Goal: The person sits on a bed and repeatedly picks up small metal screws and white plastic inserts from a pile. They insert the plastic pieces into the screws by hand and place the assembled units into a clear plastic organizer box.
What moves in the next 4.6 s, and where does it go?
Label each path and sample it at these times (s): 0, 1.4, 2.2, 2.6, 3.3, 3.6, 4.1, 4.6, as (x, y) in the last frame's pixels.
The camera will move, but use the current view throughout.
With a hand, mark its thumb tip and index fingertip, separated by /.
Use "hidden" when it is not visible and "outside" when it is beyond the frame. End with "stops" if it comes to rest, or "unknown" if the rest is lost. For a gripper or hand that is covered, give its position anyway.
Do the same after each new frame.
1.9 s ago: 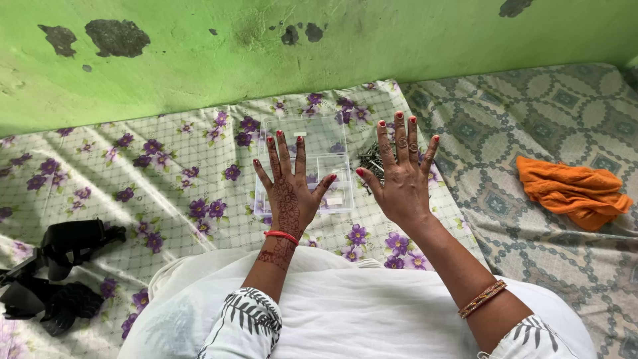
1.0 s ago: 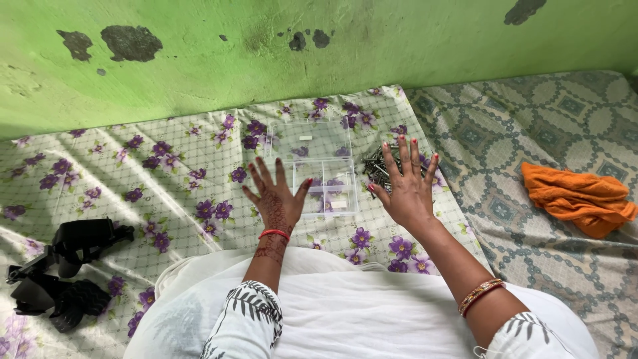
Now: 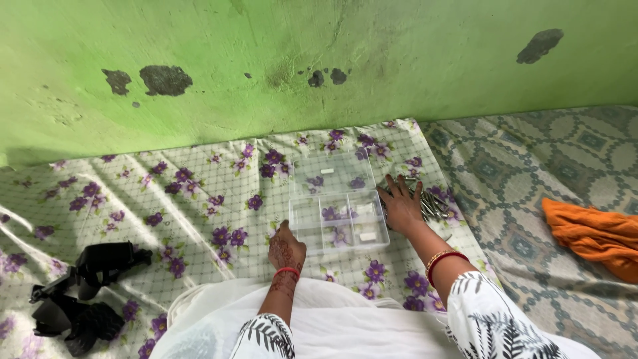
pile of metal screws: (421, 201) (410, 209) (418, 230) (417, 237) stops
left hand: (295, 244)/(284, 221) (287, 241)/(283, 226) (297, 237)/(285, 215) (346, 215)/(345, 203) (344, 217)/(344, 208) (343, 217)/(344, 208) (357, 218)/(357, 192) (355, 217)/(356, 211)
right hand: (395, 212)/(380, 189) (398, 219)/(402, 205) (413, 218)/(412, 198) (436, 225)/(430, 224) (428, 240)/(433, 240) (442, 231)/(432, 243) (370, 209)/(367, 202) (366, 216)/(367, 211)

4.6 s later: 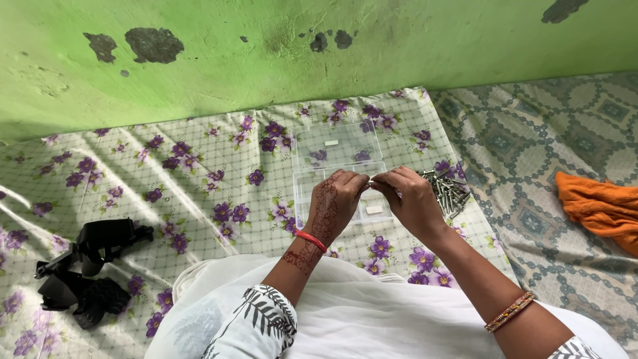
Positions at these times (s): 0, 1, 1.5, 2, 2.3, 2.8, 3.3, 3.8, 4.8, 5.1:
left hand: (363, 186)/(365, 180) (361, 189)/(366, 177) (361, 189)/(358, 189) (363, 191)/(361, 188) (364, 189)/(363, 185) (351, 183)/(349, 181) (356, 186)/(353, 184) (357, 188)/(355, 187) (353, 189)/(361, 183) (357, 188)/(362, 183)
right hand: (375, 185)/(376, 179) (375, 187)/(377, 182) (372, 192)/(370, 185) (373, 191)/(375, 186) (376, 190)/(375, 185) (371, 218)/(376, 206) (376, 221)/(385, 216) (370, 197)/(369, 176) (372, 189)/(372, 181) (372, 189)/(374, 184)

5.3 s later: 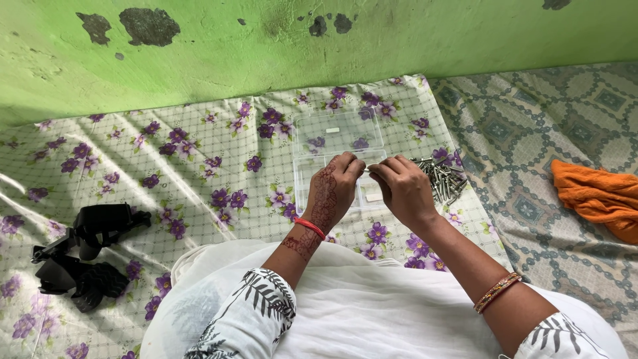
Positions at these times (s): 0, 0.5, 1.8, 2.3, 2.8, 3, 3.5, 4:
small metal screw: (366, 169) (387, 121) (367, 152) (370, 156) (370, 156) (366, 164) stops
left hand: (356, 172)/(359, 166) (382, 127)/(378, 117) (362, 155)/(360, 150) (361, 160)/(360, 154) (361, 165)/(360, 158) stops
right hand: (374, 173)/(374, 167) (395, 121)/(394, 118) (380, 156)/(377, 152) (382, 160)/(380, 154) (376, 162)/(378, 155) (373, 165)/(376, 161) stops

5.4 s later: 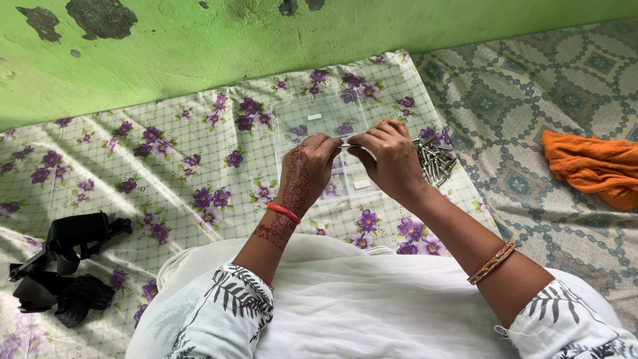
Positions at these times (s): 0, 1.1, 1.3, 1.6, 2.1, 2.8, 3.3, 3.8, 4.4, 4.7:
small metal screw: (345, 146) (346, 147) (344, 145) (345, 144) (345, 148) (337, 136) (346, 149) (350, 147) (349, 154) (348, 155)
left hand: (338, 150)/(339, 143) (344, 150)/(340, 144) (342, 148)/(338, 142) (341, 148)/(339, 142) (344, 151)/(340, 145) (337, 141)/(338, 133) (347, 156)/(342, 150) (343, 153)/(341, 147) (342, 159)/(344, 152) (342, 159)/(343, 156)

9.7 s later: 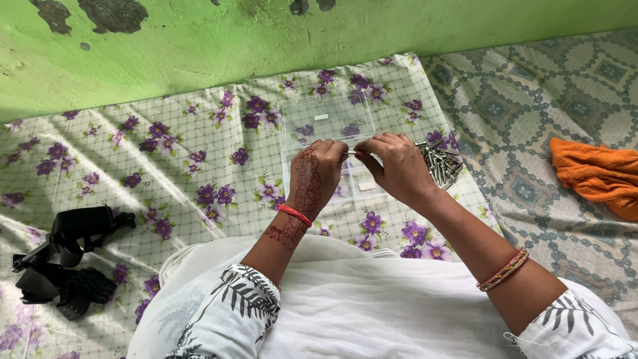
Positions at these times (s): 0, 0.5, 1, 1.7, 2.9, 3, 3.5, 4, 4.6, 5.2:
left hand: (345, 155)/(343, 151) (346, 155)/(346, 152) (346, 157)/(347, 152) (348, 157)/(348, 151) (346, 154)/(345, 150) (346, 154)/(348, 149) (348, 157)/(347, 152) (349, 150)/(353, 146) (317, 129)/(351, 150) (336, 144)/(350, 146)

